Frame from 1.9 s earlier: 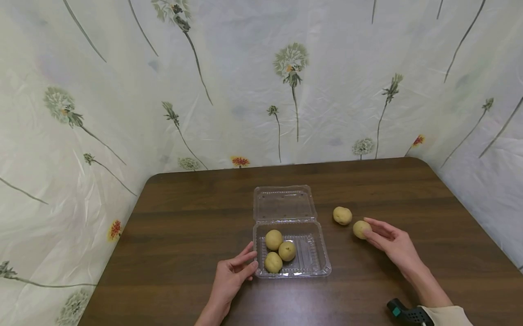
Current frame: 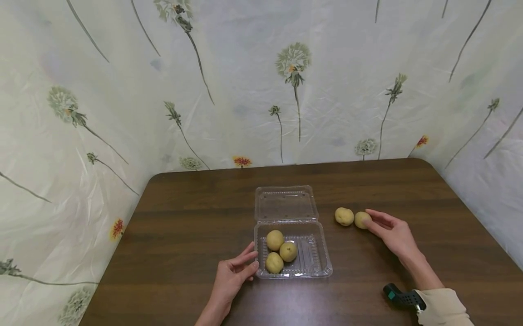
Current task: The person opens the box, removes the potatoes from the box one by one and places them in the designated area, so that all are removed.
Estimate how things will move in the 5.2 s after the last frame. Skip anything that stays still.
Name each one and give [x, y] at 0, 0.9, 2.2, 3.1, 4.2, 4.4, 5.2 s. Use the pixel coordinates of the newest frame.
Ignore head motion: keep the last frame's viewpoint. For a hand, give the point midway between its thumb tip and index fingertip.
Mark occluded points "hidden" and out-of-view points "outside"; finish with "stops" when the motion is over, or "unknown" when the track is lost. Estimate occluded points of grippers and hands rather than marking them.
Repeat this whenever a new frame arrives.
right hand: [373, 213] [374, 210] [374, 211] [373, 211] [375, 211] [376, 211] [382, 221]

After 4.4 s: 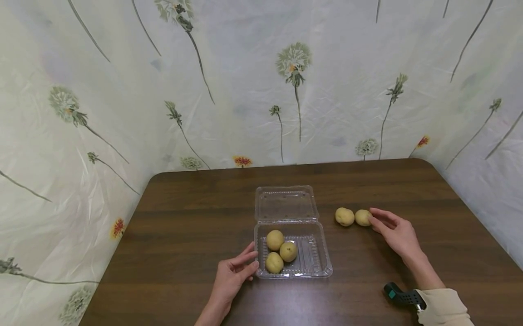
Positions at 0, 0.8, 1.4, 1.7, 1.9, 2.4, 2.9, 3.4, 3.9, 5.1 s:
right hand: [377, 211] [383, 222] [367, 229] [361, 231] [357, 231] [346, 235] [337, 237] [332, 239] [323, 245] [306, 248]

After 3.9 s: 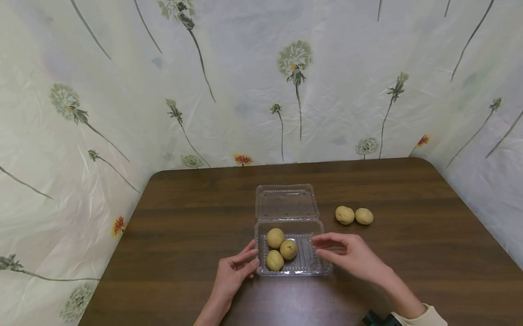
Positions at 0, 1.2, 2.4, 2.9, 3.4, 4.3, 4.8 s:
right hand: [323, 243] [307, 246] [297, 244] [295, 244] stops

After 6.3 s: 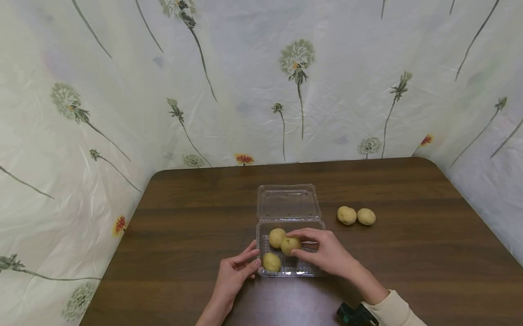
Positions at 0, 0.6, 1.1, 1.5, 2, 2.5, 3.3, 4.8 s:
yellow potato with dark spot: [291, 246] [297, 244] [302, 243] [305, 242] [310, 241] [318, 238] [323, 238] [335, 236]
right hand: [298, 241] [305, 239] [312, 238] [316, 237] [320, 236] [327, 233] [333, 233] [345, 230]

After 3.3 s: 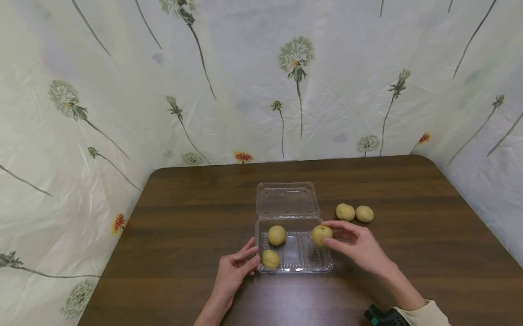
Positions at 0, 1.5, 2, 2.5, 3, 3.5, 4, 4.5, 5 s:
yellow potato with dark spot: [322, 235] [333, 233] [336, 234] [338, 236] [340, 237] [342, 237] [343, 235] [344, 234] [344, 231]
right hand: [332, 230] [344, 227] [345, 228] [347, 230] [348, 230] [349, 230] [351, 229] [354, 225] [356, 223]

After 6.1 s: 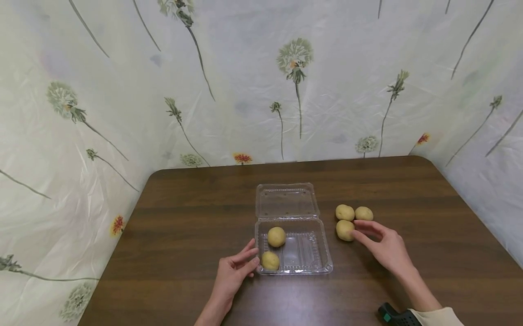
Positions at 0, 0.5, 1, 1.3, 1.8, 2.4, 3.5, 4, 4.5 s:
right hand: [360, 225] [363, 230] [356, 239] [352, 240] [344, 244] [338, 244] [325, 244] [314, 246] [297, 254]

